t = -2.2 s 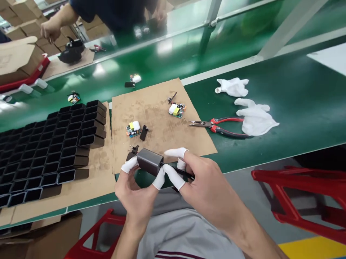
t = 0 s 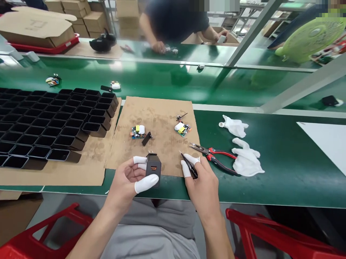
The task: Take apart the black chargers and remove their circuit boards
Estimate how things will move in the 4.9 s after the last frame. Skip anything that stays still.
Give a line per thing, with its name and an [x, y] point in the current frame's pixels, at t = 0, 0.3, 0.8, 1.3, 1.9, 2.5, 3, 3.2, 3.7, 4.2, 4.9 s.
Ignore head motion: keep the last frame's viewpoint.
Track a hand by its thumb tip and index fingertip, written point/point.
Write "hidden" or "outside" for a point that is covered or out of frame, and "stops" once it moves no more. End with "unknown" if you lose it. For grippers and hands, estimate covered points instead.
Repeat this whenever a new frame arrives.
black charger with plug cap: [154, 169] [141, 159] [150, 159] [149, 159] [150, 160] [152, 159] [150, 159] [146, 161] [147, 161] [147, 160] [150, 156]
black tweezers: [190, 166] [188, 169] [181, 172] stops
left hand: [160, 177]/[150, 163] [148, 163]/[139, 154] [144, 172]/[139, 150] [143, 170]/[148, 154] [153, 172]/[153, 158] [151, 172]/[152, 164] [152, 169]/[151, 162] [151, 172]/[150, 161] [145, 173]/[148, 164] [142, 174]/[146, 166] [144, 173]/[142, 161]
right hand: [185, 162]/[182, 156] [180, 163]/[181, 155] [150, 168]/[147, 159] [150, 166]/[146, 158] [159, 162]/[159, 150] [157, 164]/[149, 160] unknown

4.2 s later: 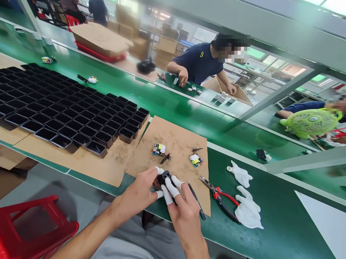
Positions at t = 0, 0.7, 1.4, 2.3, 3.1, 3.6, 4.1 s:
black charger with plug cap: [163, 179] [166, 177] [165, 174] [163, 175] [186, 181] [178, 179] [190, 175]
left hand: [153, 191]/[160, 184] [155, 190]/[157, 178] [153, 190]/[156, 180] [154, 189]/[156, 180] [154, 187]/[155, 178] [153, 187]/[155, 180] [153, 189]/[155, 182]
right hand: [171, 192]/[163, 186] [171, 188]/[166, 176] [168, 180]/[165, 172] [168, 188]/[164, 174] [190, 184]/[184, 177] [178, 191]/[178, 183] [196, 178]/[190, 173]

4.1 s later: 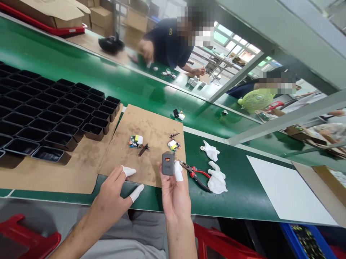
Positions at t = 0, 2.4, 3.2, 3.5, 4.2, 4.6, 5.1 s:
black charger with plug cap: [168, 163] [126, 87] [113, 84] [108, 83] [154, 152] [154, 156] [155, 151]
circuit board with black plug cap: [181, 115] [153, 126] [156, 132] [157, 133] hidden hidden hidden
left hand: [134, 182]/[135, 175] [132, 178]/[132, 169] [117, 92]/[110, 87] [116, 78]/[111, 74] [144, 164]/[163, 142] [147, 166]/[161, 143] [162, 160]/[167, 132]
right hand: [175, 163]/[169, 159] [149, 131]/[153, 128] [157, 136]/[156, 131] [157, 136]/[156, 132] [174, 134]/[173, 127] [170, 136]/[169, 136] [173, 122]/[170, 126]

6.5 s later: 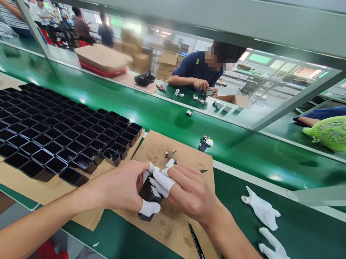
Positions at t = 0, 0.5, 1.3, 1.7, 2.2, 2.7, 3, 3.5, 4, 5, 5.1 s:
black charger with plug cap: [150, 198] [147, 202] [145, 192] [143, 177] [145, 168] [151, 113] [140, 110] [99, 101] stops
circuit board with black plug cap: [152, 174] [152, 174] [152, 174] [152, 174] [152, 174] [152, 174] [152, 174] [154, 175] [149, 180] [172, 185] [175, 187]
left hand: [152, 208]/[143, 187] [153, 210]/[151, 190] [153, 204]/[148, 184] [151, 188]/[149, 153] [154, 177]/[150, 151] [155, 118]/[153, 111] [146, 109]/[143, 104] [158, 179]/[156, 166] [145, 187]/[149, 176] [160, 213]/[169, 180] [160, 214]/[166, 183]
right hand: [167, 178]/[167, 194] [169, 182]/[163, 194] [165, 175]/[160, 179] [148, 174]/[156, 191] [152, 182]/[158, 177] [191, 155]/[184, 155] [192, 155]/[190, 165] [178, 187]/[175, 188] [156, 194]/[164, 182] [170, 182]/[170, 185] [175, 183]/[174, 187]

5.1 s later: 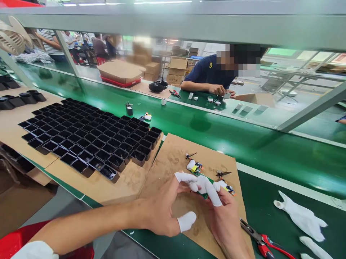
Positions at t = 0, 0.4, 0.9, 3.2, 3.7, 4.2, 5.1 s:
circuit board with black plug cap: [202, 188] [185, 204] [183, 215] [201, 203] [195, 198] [208, 197] [196, 204]
empty black charger shell: [138, 158] [137, 159] [168, 169] [186, 203] [184, 201] [187, 201] [183, 200]
left hand: [190, 212]/[195, 183] [139, 167]/[140, 168] [171, 176]/[171, 177] [186, 213]/[197, 187] [187, 213]/[197, 185] [183, 210]/[194, 185] [186, 211]/[196, 185]
right hand: [201, 184]/[199, 189] [187, 206]/[193, 212] [183, 224]/[190, 210] [198, 237]/[203, 200] [190, 231]/[201, 194] [210, 228]/[219, 187] [189, 235]/[200, 200]

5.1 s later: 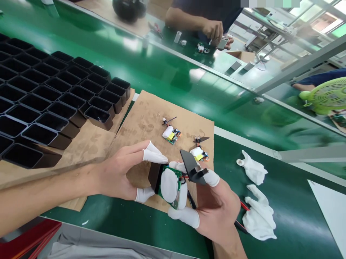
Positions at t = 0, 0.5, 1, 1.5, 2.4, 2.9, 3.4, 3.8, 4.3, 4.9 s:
circuit board with black plug cap: [172, 187] [171, 185] [170, 184] [167, 180] [168, 181] [167, 180] [165, 180] [178, 177] [169, 165] [169, 165]
empty black charger shell: [156, 178] [155, 176] [155, 175] [154, 173] [154, 174] [153, 173] [153, 174] [157, 169] [148, 140] [153, 157]
left hand: [158, 190]/[175, 164] [157, 188]/[172, 163] [158, 187]/[169, 162] [157, 184]/[168, 164] [155, 184]/[165, 163] [154, 186]/[165, 165] [154, 187]/[166, 166] [150, 177]/[158, 160] [147, 152]/[146, 134] [149, 165]/[154, 145]
right hand: [159, 217]/[177, 176] [159, 204]/[183, 173] [164, 196]/[176, 171] [157, 198]/[173, 166] [159, 198]/[178, 170] [157, 200]/[171, 169] [159, 199]/[170, 167] [170, 189]/[186, 161] [178, 146]/[180, 141] [168, 133]/[173, 129]

